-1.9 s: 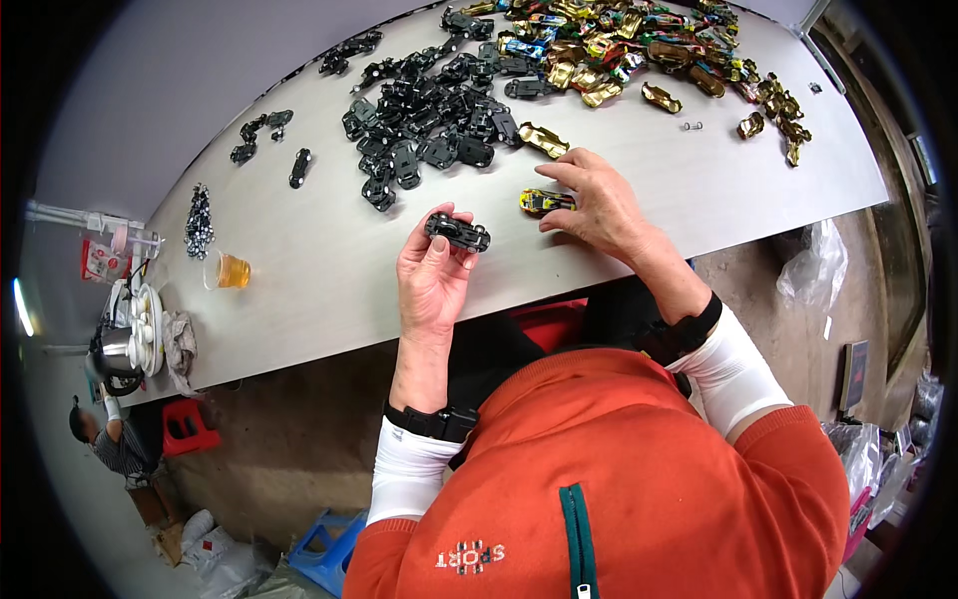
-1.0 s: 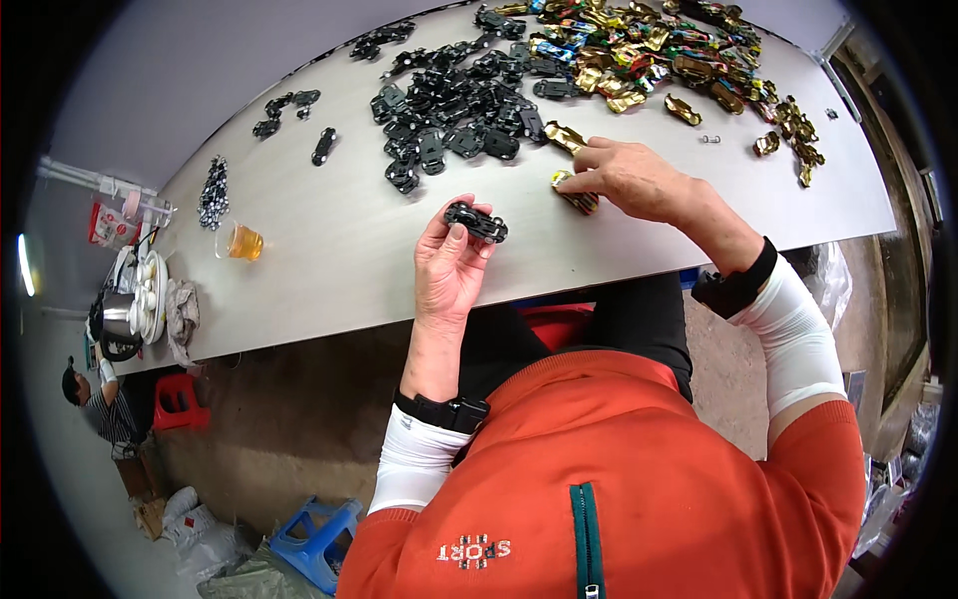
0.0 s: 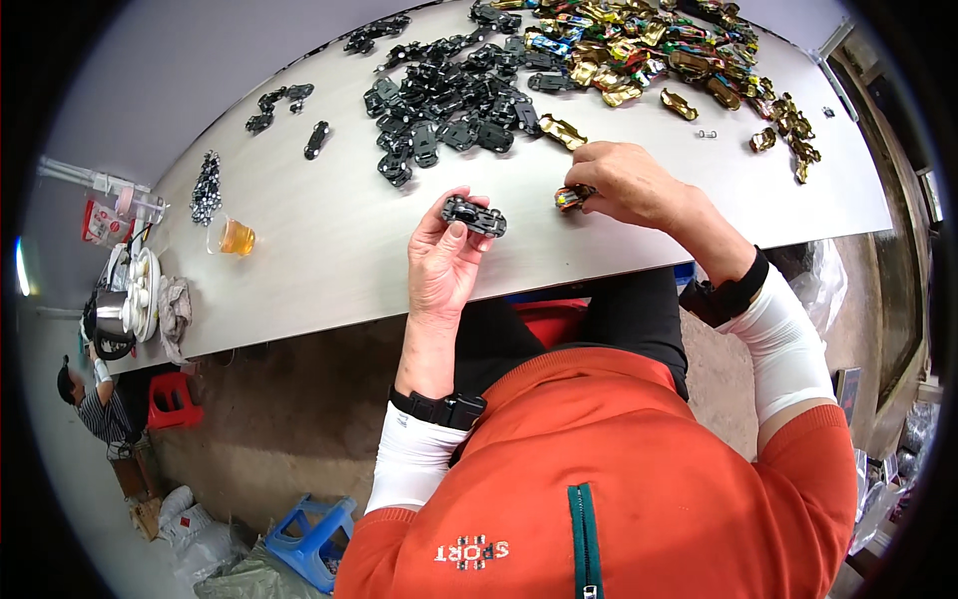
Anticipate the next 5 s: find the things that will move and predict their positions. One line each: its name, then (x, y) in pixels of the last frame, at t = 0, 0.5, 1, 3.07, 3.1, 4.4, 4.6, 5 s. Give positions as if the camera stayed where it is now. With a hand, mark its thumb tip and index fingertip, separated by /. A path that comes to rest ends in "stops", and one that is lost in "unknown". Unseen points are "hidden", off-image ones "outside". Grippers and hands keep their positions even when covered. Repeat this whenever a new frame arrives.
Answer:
black toy car chassis: (474, 216) (473, 220) (477, 217) (515, 231) (514, 233) (503, 211) (502, 209) (508, 229)
yellow and gold toy car body: (573, 196) (575, 201) (529, 198) (521, 227) (522, 229) (508, 206) (506, 205) (513, 221)
small black-handled screwdriver: hidden hidden hidden (557, 205) (556, 203) (549, 211) (548, 213) (574, 220)
left hand: (460, 222)/(464, 188) (457, 224)/(466, 191) (461, 222)/(467, 191) (517, 217)/(503, 192) (515, 215)/(502, 196) (500, 202)/(497, 201) (500, 194)/(498, 196) (512, 218)/(517, 207)
right hand: (595, 206)/(582, 188) (591, 211)/(577, 184) (533, 208)/(524, 180) (519, 228)/(512, 178) (520, 224)/(514, 180) (543, 210)/(528, 207) (551, 213)/(529, 208) (572, 221)/(550, 214)

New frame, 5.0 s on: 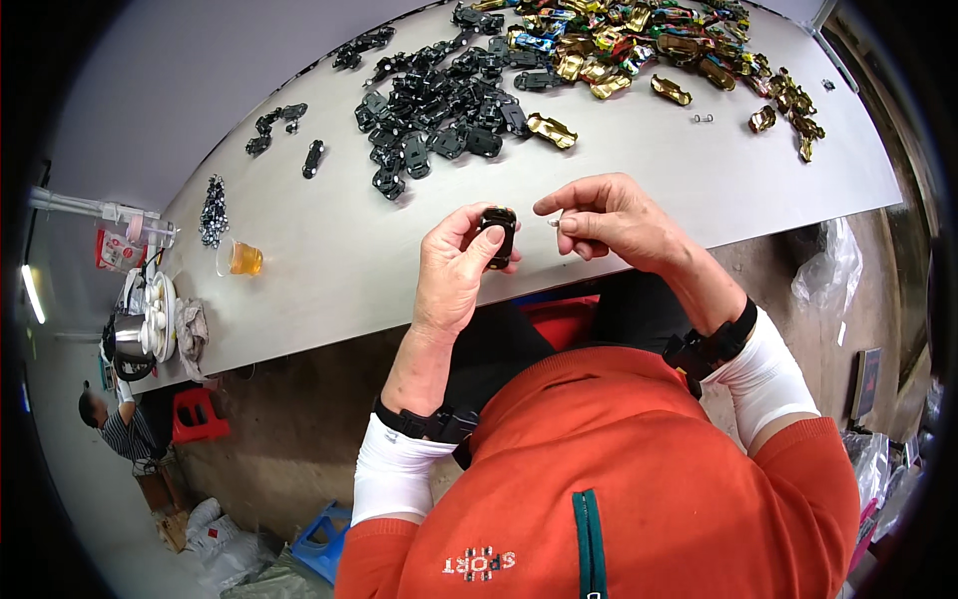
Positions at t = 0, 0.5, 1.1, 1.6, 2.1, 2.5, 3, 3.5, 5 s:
black toy car chassis: (497, 237) (513, 245) (523, 238) hidden hidden hidden hidden hidden hidden
yellow and gold toy car body: (501, 228) (520, 238) (526, 234) hidden hidden hidden hidden hidden hidden
multicolored and gold toy car body: (551, 130) (551, 130) (551, 130) (551, 130) (578, 151) (596, 166) (587, 165) stops
black toy car chassis: (391, 183) (391, 183) (391, 183) (391, 183) (391, 183) (391, 183) (357, 177) (485, 201) (506, 240)
small black-handled screwdriver: (563, 222) (551, 245) hidden hidden (545, 140) hidden hidden hidden hidden
left hand: (499, 226)/(504, 213) (522, 247)/(531, 235) (525, 232)/(537, 229) (544, 289)/(541, 289) (507, 323)/(508, 302) (372, 187)/(355, 188) (374, 187)/(352, 175) (462, 218)/(510, 212) (492, 247)/(510, 223)
right hand: (561, 223)/(539, 218) (550, 241)/(537, 245) (547, 226)/(539, 230) (629, 159)/(628, 156) (561, 145)/(564, 140) (605, 151)/(602, 146) (614, 145)/(610, 136) (503, 157)/(498, 163) (617, 151)/(615, 141)

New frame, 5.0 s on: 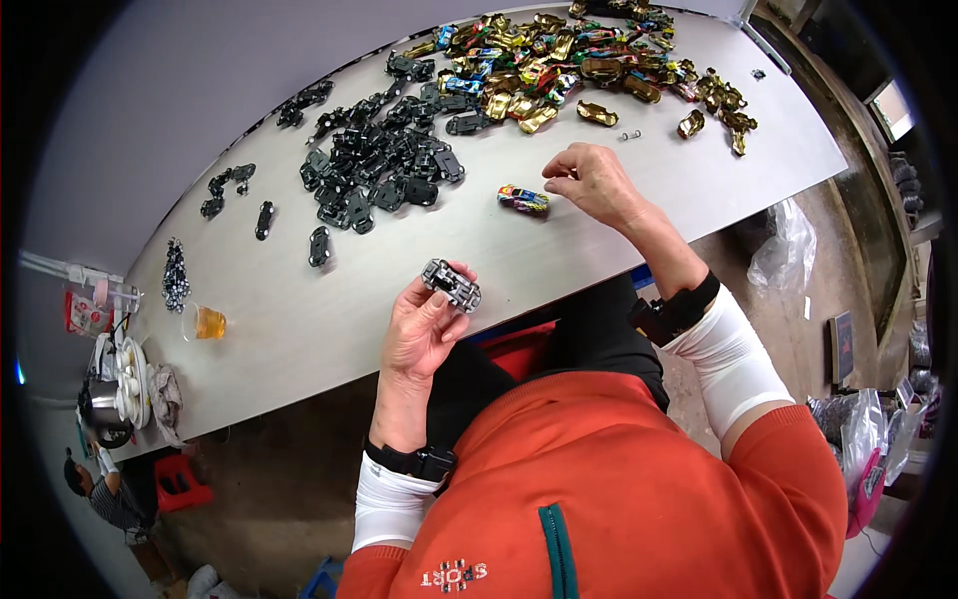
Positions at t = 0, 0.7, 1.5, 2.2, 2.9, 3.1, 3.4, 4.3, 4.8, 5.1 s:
multicolored and gold toy car body: (524, 199) (540, 203) (486, 257) (469, 269) (469, 281) (465, 287) (458, 286) (454, 272) (432, 274) (453, 287)
black toy car chassis: (451, 285) (446, 286) (438, 278) (447, 282) (455, 292) (453, 296) (448, 296) (448, 278) (427, 282) (446, 297)
small black-handled screwdriver: hidden hidden hidden hidden hidden hidden hidden hidden (496, 278) (511, 291)
left hand: (440, 291)/(455, 266) (430, 292)/(452, 263) (437, 286)/(438, 257) (457, 290)/(450, 259) (471, 296)/(462, 259) (474, 296)/(464, 257) (439, 282)/(436, 273) (444, 269)/(443, 267) (428, 268)/(429, 264) (461, 303)/(461, 285)
right hand: (551, 183)/(549, 173) (563, 193)/(523, 188) (492, 274)/(484, 256) (481, 288)/(473, 260) (485, 296)/(456, 256) (487, 295)/(450, 252) (482, 271)/(472, 227) (488, 276)/(479, 275) (501, 281)/(482, 277) (500, 284)/(481, 281)

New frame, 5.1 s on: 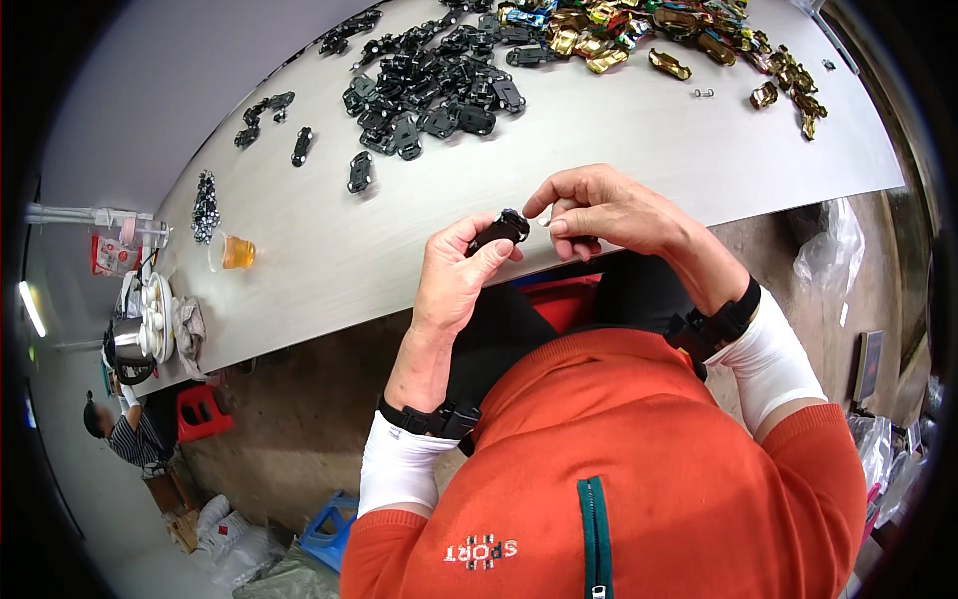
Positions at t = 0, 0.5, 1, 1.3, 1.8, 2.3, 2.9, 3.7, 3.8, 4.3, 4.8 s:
multicolored and gold toy car body: (504, 223) (519, 236) (520, 227) (514, 222) (533, 263) (559, 271) (575, 304) (562, 313) (561, 311) (563, 301) hidden
black toy car chassis: (498, 232) (513, 245) (513, 234) (511, 228) (531, 264) (556, 271) (572, 309) (562, 314) (561, 312) (563, 302) hidden
small black-handled screwdriver: (569, 234) (558, 245) (575, 219) (585, 205) hidden hidden (619, 316) hidden hidden hidden hidden
left hand: (513, 242)/(514, 222) (525, 254)/(529, 230) (526, 242)/(530, 223) (522, 232)/(524, 227) (546, 271)/(548, 265) (523, 241)/(569, 261) (569, 309)/(584, 306) (529, 276)/(571, 304) (525, 273)/(571, 303) (549, 295)/(564, 301) (526, 263)/(527, 255)
right hand: (558, 224)/(536, 220) (550, 241)/(544, 243) (546, 226)/(540, 229) (573, 194)/(547, 189) (553, 265)/(553, 253) (592, 250)/(582, 257) (602, 302)/(596, 310) (613, 291)/(598, 292) (612, 294)/(598, 297) (609, 294)/(596, 297) (604, 296)/(595, 301)

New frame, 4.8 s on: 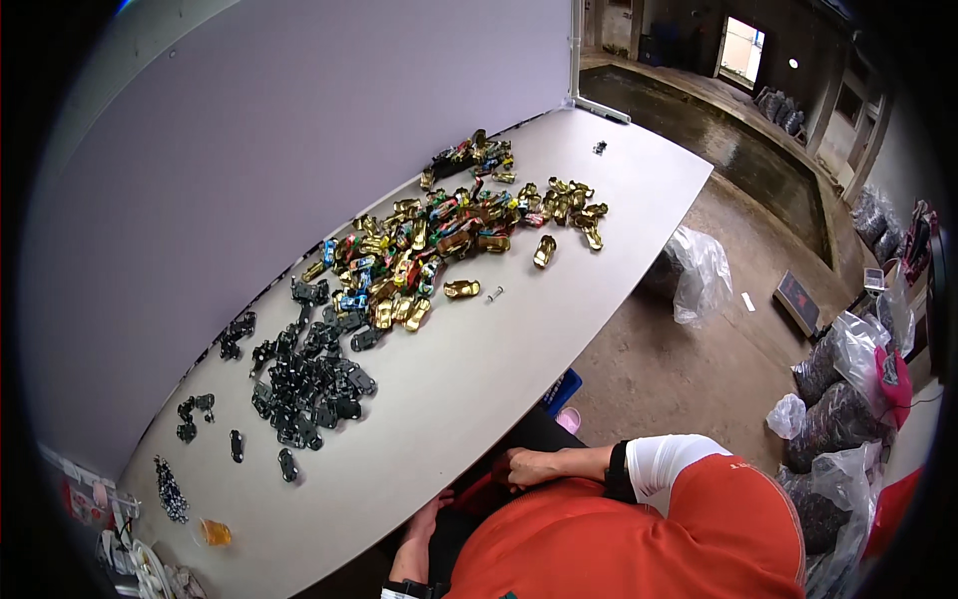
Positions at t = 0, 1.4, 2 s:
black toy car chassis: (287, 466) (285, 463) (262, 459)
left hand: (442, 483)/(442, 476) (309, 477)/(296, 470) (263, 469)/(261, 456)
right hand: (509, 479)/(506, 485) (440, 377)/(437, 373) (452, 380)/(448, 376)

